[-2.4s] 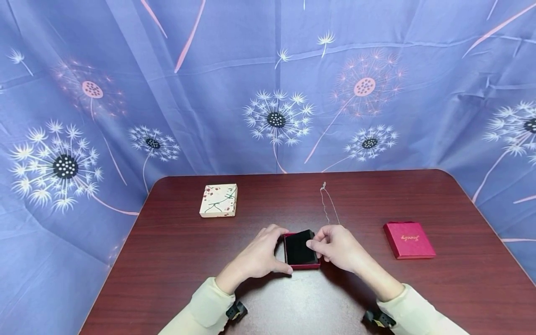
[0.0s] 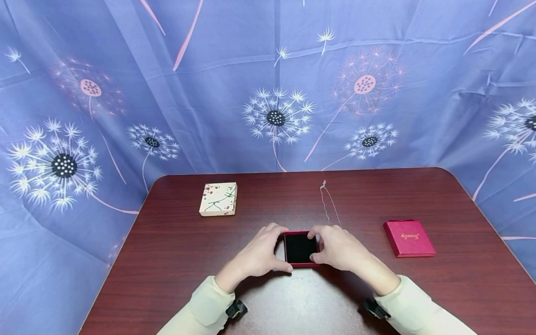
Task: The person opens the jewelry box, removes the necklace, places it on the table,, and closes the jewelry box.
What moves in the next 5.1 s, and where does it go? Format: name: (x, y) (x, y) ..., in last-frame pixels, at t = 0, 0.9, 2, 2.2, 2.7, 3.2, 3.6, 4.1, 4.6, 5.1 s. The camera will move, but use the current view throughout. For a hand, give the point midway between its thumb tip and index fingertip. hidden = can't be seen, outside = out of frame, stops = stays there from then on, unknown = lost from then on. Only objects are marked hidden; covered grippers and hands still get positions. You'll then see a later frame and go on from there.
red jewelry box lid with gold lettering: (410, 237) (410, 237) (410, 237) (410, 237) (410, 237) (410, 237) (408, 236) (407, 236) (400, 229) (383, 225)
right hand: (313, 250) (313, 250) (348, 235) (358, 234) (381, 234) (402, 241) (408, 240) (410, 239) (399, 234) (378, 231)

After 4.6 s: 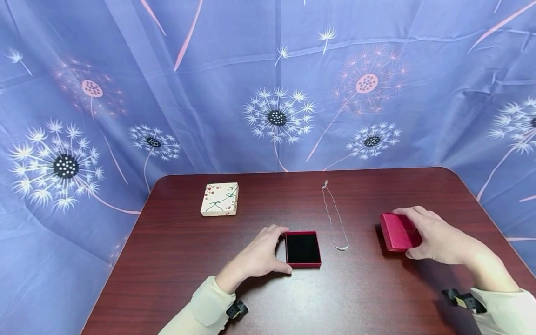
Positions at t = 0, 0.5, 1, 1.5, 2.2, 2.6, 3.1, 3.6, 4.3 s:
red jewelry box base: (302, 250) (303, 251) (302, 251) (303, 251) (299, 256) (300, 260) (300, 265) hidden hidden
red jewelry box lid with gold lettering: (402, 232) (383, 229) (359, 230) (336, 235) (312, 241) (305, 244) (302, 246) stops
right hand: (402, 234) (380, 232) (355, 233) (334, 236) (313, 242) (307, 245) (304, 246) stops

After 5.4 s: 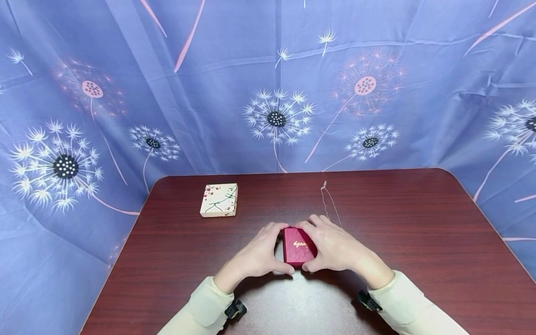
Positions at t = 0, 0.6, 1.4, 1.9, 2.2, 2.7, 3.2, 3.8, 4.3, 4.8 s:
red jewelry box lid with gold lettering: (301, 246) (301, 246) (302, 247) (301, 247) (301, 248) (302, 248) (301, 245) (298, 227) (295, 207) (291, 195)
left hand: (294, 248) (294, 249) (294, 248) (293, 249) (293, 250) (292, 250) (292, 245) (289, 227) (285, 208) (283, 196)
right hand: (302, 248) (304, 249) (314, 248) (314, 250) (313, 249) (313, 251) (314, 247) (313, 226) (311, 206) (308, 195)

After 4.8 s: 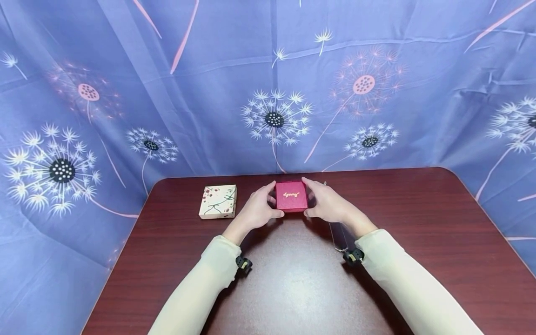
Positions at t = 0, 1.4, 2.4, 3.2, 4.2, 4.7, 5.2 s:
cream floral box: (218, 201) (218, 201) (218, 201) (218, 201) (219, 201) (221, 201) (230, 202)
left hand: (282, 197) (280, 195) (274, 197) (233, 197) (217, 203) (219, 203) (228, 204)
right hand: (307, 195) (306, 194) (307, 201) (312, 216) (313, 226) unknown

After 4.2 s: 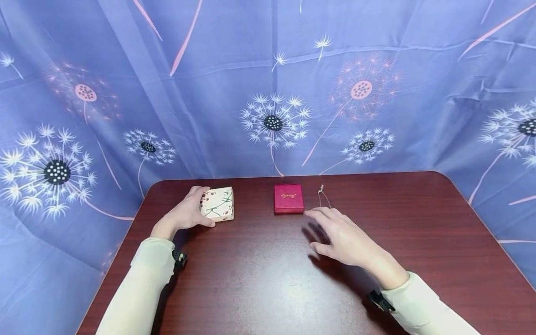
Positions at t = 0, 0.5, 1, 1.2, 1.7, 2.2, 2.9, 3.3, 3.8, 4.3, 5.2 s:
cream floral box: (217, 204) (219, 204) (229, 205) (237, 207) (258, 216) (284, 230) (301, 240) (304, 242) (305, 239) stops
left hand: (214, 205) (216, 205) (225, 206) (233, 208) (255, 218) (280, 232) (295, 240) (297, 241) (295, 239) (293, 237) (291, 236)

